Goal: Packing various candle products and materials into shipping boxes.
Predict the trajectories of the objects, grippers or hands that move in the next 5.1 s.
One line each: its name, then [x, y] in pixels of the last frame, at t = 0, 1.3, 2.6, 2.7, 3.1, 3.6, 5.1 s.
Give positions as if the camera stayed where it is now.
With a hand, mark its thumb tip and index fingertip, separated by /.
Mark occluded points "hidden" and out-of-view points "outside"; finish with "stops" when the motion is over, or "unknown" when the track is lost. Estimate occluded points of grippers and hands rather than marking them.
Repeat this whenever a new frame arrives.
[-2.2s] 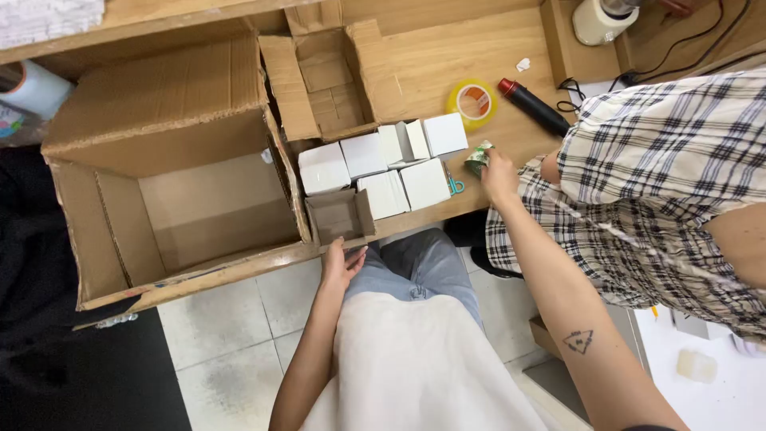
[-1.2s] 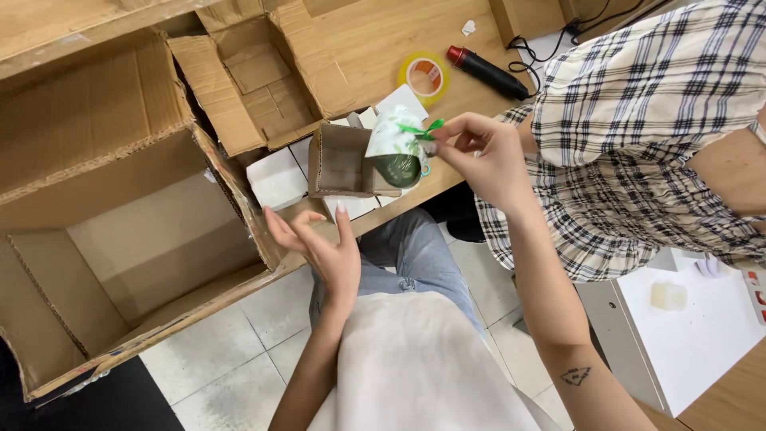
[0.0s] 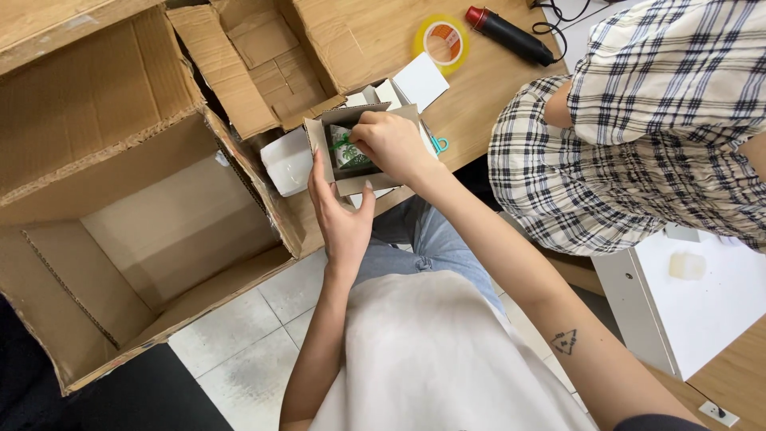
small brown cardboard box with yellow tape: [357, 152] [385, 156] [394, 171] [394, 173] [395, 163] [398, 163] [384, 165]
green candle jar with floral wrap and ribbon: [351, 147] [407, 169] [407, 169] [407, 169] hidden hidden hidden
left hand: [369, 186]/[318, 148] [396, 177]/[374, 129] [403, 200]/[370, 155] [411, 214]/[375, 160] [390, 181]/[385, 161] [389, 175]/[358, 150] [412, 189]/[373, 140]
right hand: [359, 145]/[357, 141] [411, 194]/[405, 152] [432, 144]/[441, 111] [428, 146]/[429, 119] [416, 165]/[417, 138] [403, 163]/[438, 122] [406, 181]/[395, 151]

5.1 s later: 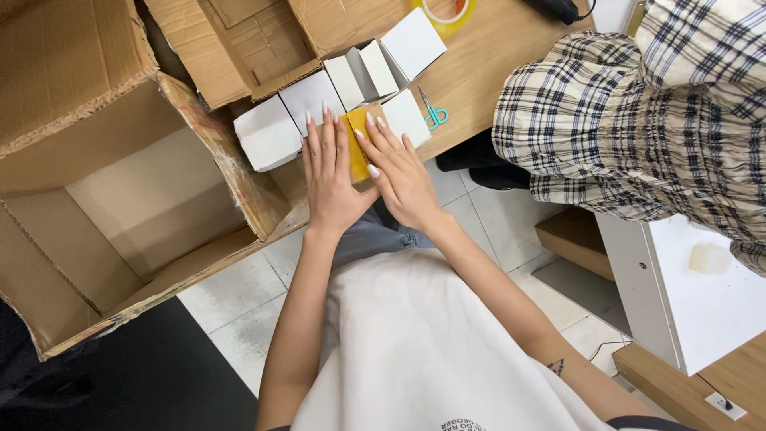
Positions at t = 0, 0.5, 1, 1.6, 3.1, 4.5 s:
small brown cardboard box with yellow tape: [353, 146] [357, 141] [361, 133] [360, 130] [472, 199] [472, 199]
roll of yellow packing tape: [444, 7] [444, 7] [444, 7] [456, 21] [632, 270] [588, 290]
left hand: [387, 173]/[339, 117] [383, 166]/[366, 119] [390, 158]/[378, 106] [379, 145]/[373, 101] [618, 378]/[606, 168] [571, 344]/[535, 195]
right hand: [376, 165]/[364, 130] [363, 181]/[376, 128] [464, 64]/[471, 37] [445, 58]/[443, 45] [580, 336]/[576, 283] [643, 323]/[584, 255]

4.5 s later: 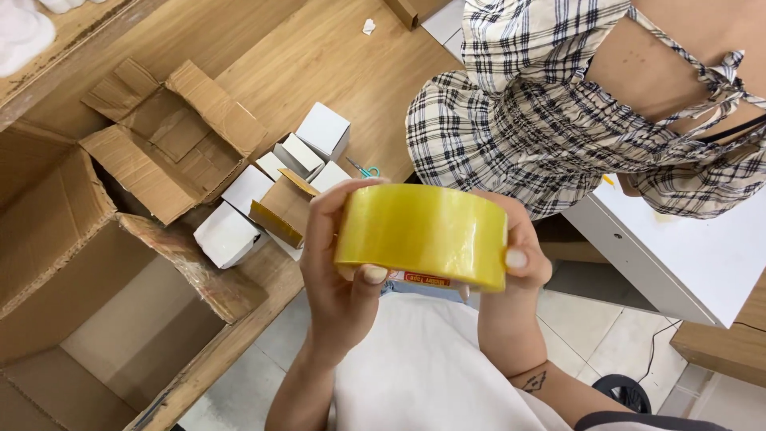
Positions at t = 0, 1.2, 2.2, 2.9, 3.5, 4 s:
roll of yellow packing tape: [421, 237] [384, 264] [377, 257] [383, 199] [344, 187] [367, 197]
left hand: [380, 268]/[364, 185] [374, 303]/[341, 221] [384, 302]/[326, 219] [334, 224]/[285, 156] [292, 175]/[322, 178] [321, 181]/[339, 165]
right hand: [516, 258]/[457, 223] [453, 302]/[407, 247] [425, 289]/[393, 241] [466, 192]/[415, 185] [476, 212]/[490, 170] [433, 184]/[448, 180]

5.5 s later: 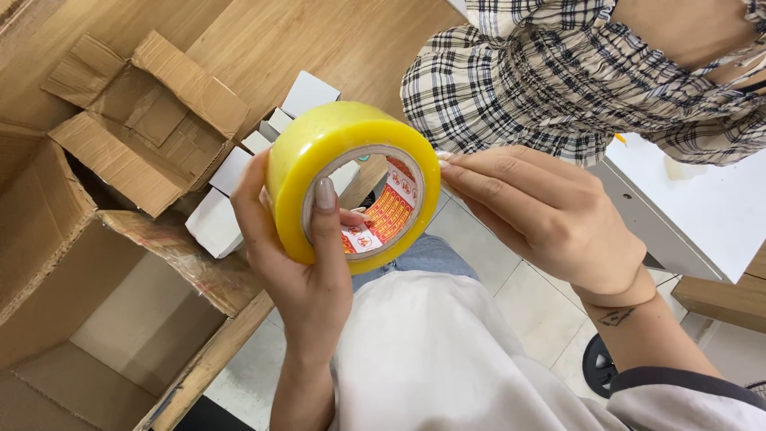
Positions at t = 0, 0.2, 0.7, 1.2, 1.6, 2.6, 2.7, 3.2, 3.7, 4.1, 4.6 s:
roll of yellow packing tape: [353, 188] [352, 188] [357, 197] [356, 197] [374, 204] [385, 173] [392, 175] [419, 186] [410, 227] [381, 254] [367, 258]
left hand: [327, 190]/[283, 154] [324, 192]/[280, 156] [318, 188]/[299, 159] [307, 184]/[330, 184] [322, 184]/[347, 188] [438, 211]/[406, 180] [432, 212]/[411, 177] [439, 192]/[437, 182] [372, 196]/[370, 192] [303, 203]/[302, 202] [246, 237]/[249, 242]
right hand: [458, 199]/[444, 166] [459, 197]/[448, 169] [454, 184]/[459, 184] [416, 206]/[431, 161] [430, 180]/[439, 185] [435, 168]/[434, 186] [441, 163]/[440, 181] [461, 182]/[474, 188] [424, 271]/[422, 245] [385, 241]/[388, 196] [351, 255]/[342, 166]

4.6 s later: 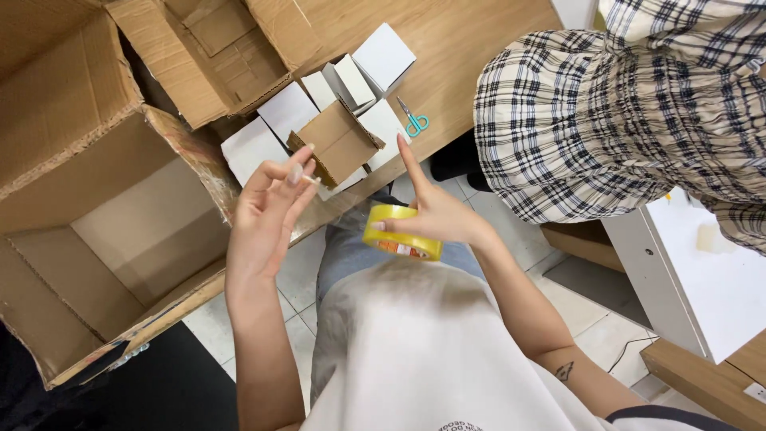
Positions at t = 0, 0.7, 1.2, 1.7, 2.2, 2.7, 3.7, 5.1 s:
roll of yellow packing tape: [402, 233] [389, 228] [385, 223] [388, 220] [382, 214] [377, 216] [372, 211] [373, 202]
left hand: [294, 175]/[295, 181] [314, 132]/[312, 144] [312, 107]/[310, 120] [321, 99]/[318, 110] [315, 94]/[314, 108] [316, 94]/[312, 110] [316, 98]/[314, 101] [336, 121]/[326, 95]
right hand: [387, 226]/[406, 133] [362, 218]/[356, 150] [363, 198]/[358, 157] [363, 192]/[356, 149] [358, 186]/[356, 144] [351, 189]/[354, 142] [348, 193]/[345, 145] [349, 188]/[357, 131]

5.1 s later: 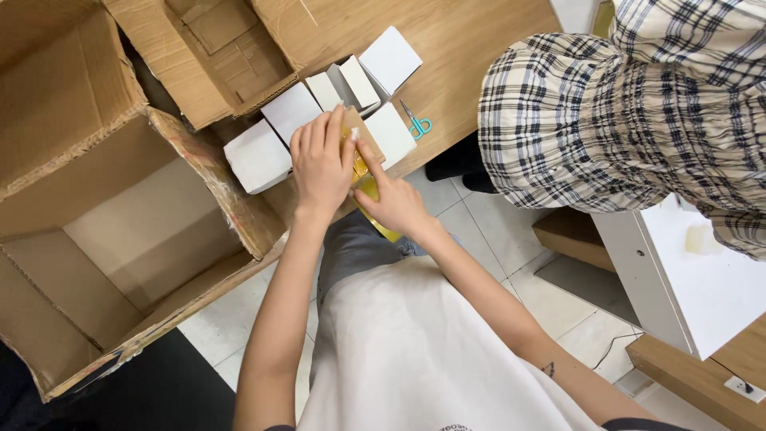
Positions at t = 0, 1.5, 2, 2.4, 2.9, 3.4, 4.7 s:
small brown cardboard box with yellow tape: [347, 148] [318, 117] stops
roll of yellow packing tape: [378, 210] [358, 162] [362, 158] [366, 155] [365, 157] [356, 154] [344, 180]
left hand: [344, 129]/[334, 103] [346, 140]/[337, 91] [327, 116]/[320, 71] [289, 154]/[279, 139] [340, 317]/[345, 339] [437, 266]/[440, 269] [336, 169]/[337, 166]
right hand: [354, 195]/[363, 139] [338, 180]/[381, 101] [343, 170]/[390, 99] [349, 158]/[392, 95] [354, 154]/[364, 106] [345, 151]/[365, 104] [363, 172]/[381, 126]

